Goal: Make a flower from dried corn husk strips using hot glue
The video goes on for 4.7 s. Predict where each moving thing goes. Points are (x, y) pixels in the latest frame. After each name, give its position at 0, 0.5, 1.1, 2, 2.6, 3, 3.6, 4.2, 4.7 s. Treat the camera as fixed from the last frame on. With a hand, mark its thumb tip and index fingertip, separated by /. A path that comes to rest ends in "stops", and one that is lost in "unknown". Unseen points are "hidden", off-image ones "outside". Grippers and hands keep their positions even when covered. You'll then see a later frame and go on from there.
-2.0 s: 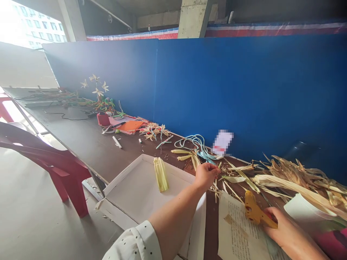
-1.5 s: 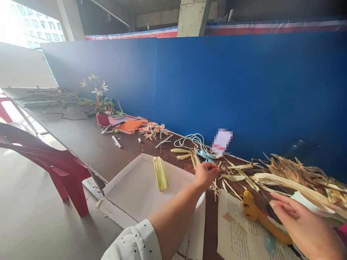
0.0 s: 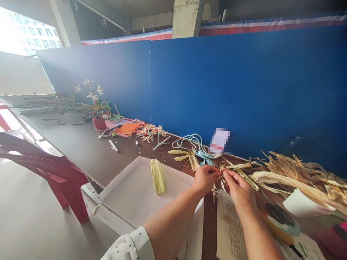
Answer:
right hand: (226, 173)/(222, 169) (225, 174)/(222, 170) (225, 174)/(222, 168) (226, 174)/(236, 160) (227, 173)/(235, 162) (223, 170)/(226, 171) (224, 169)/(230, 166) (220, 173)/(224, 170) (223, 173)/(224, 172)

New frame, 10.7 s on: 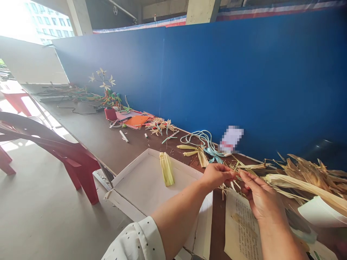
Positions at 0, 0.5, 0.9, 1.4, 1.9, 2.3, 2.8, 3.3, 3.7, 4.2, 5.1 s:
left hand: (240, 173)/(234, 175) (246, 180)/(237, 179) (243, 183)/(236, 181) (242, 176)/(235, 177) (243, 177)/(235, 177) (242, 175)/(233, 175) (237, 173)/(232, 175) (237, 174)/(233, 176) (239, 175)/(233, 177) (242, 179)/(234, 181) (240, 179)/(237, 182)

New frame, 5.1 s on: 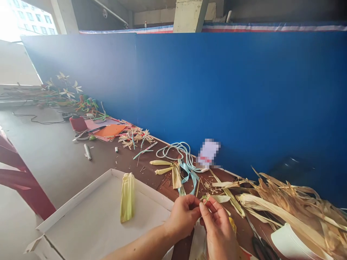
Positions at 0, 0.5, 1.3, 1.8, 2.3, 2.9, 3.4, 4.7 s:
small corn husk flower piece: (202, 203) (203, 200) (201, 199) (200, 198) (202, 198) (207, 204) (206, 205) (194, 186)
left hand: (206, 209)/(203, 212) (202, 206)/(201, 208) (202, 205)/(200, 207) (200, 204)/(201, 204) (203, 199)/(199, 201) (208, 209)/(204, 209) (210, 215)/(206, 202) (193, 188)/(193, 189)
right hand: (204, 203)/(208, 196) (202, 204)/(207, 198) (199, 203)/(208, 196) (199, 202)/(208, 194) (204, 200)/(207, 193) (212, 200)/(209, 193) (210, 201)/(211, 200) (226, 202)/(228, 198)

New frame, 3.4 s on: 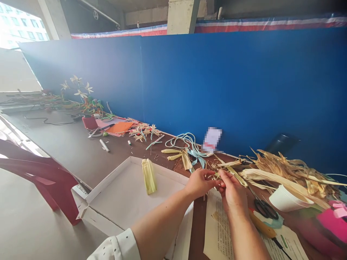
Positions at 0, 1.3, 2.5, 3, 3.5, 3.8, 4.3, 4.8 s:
yellow hot glue gun: (256, 222) (256, 222) (246, 211) (258, 210) (260, 219) stops
small corn husk flower piece: (216, 176) (204, 163) (208, 166) (209, 167) (209, 169) (195, 164) (192, 165) (192, 161)
left hand: (221, 182)/(215, 175) (204, 164)/(204, 166) (208, 166)/(207, 169) (209, 167)/(208, 169) (208, 170)/(207, 172) (195, 167)/(196, 169) (191, 171)/(191, 170) (187, 167)/(191, 167)
right hand: (219, 171)/(220, 172) (232, 171)/(233, 170) (258, 221)/(254, 216) (281, 225)/(277, 222) unknown

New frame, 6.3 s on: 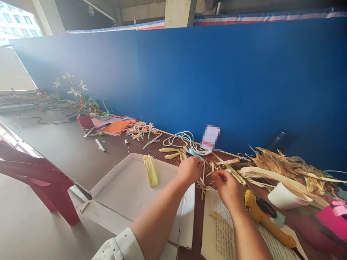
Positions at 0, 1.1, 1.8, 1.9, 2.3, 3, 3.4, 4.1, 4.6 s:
small corn husk flower piece: (204, 162) (210, 169) (211, 168) (212, 168) (214, 169) (213, 171) stops
narrow pale corn husk strip: hidden (219, 185) (227, 162) (223, 163) (213, 164) (211, 165) (212, 166) (221, 164) (211, 168)
left hand: (200, 165)/(201, 168) (209, 170)/(208, 170) (212, 169)/(210, 168) (213, 169)/(211, 167) (216, 170)/(213, 170) (216, 173)/(212, 173) (219, 174)/(213, 174) (210, 174)/(208, 174) (216, 171)/(210, 173)
right hand: (213, 173)/(214, 175) (224, 189)/(222, 187) (227, 169)/(228, 168) (224, 169)/(225, 168) (217, 171)/(215, 169) (215, 171)/(215, 173) (214, 171)/(215, 174) (223, 171)/(225, 174) (215, 175)/(214, 170)

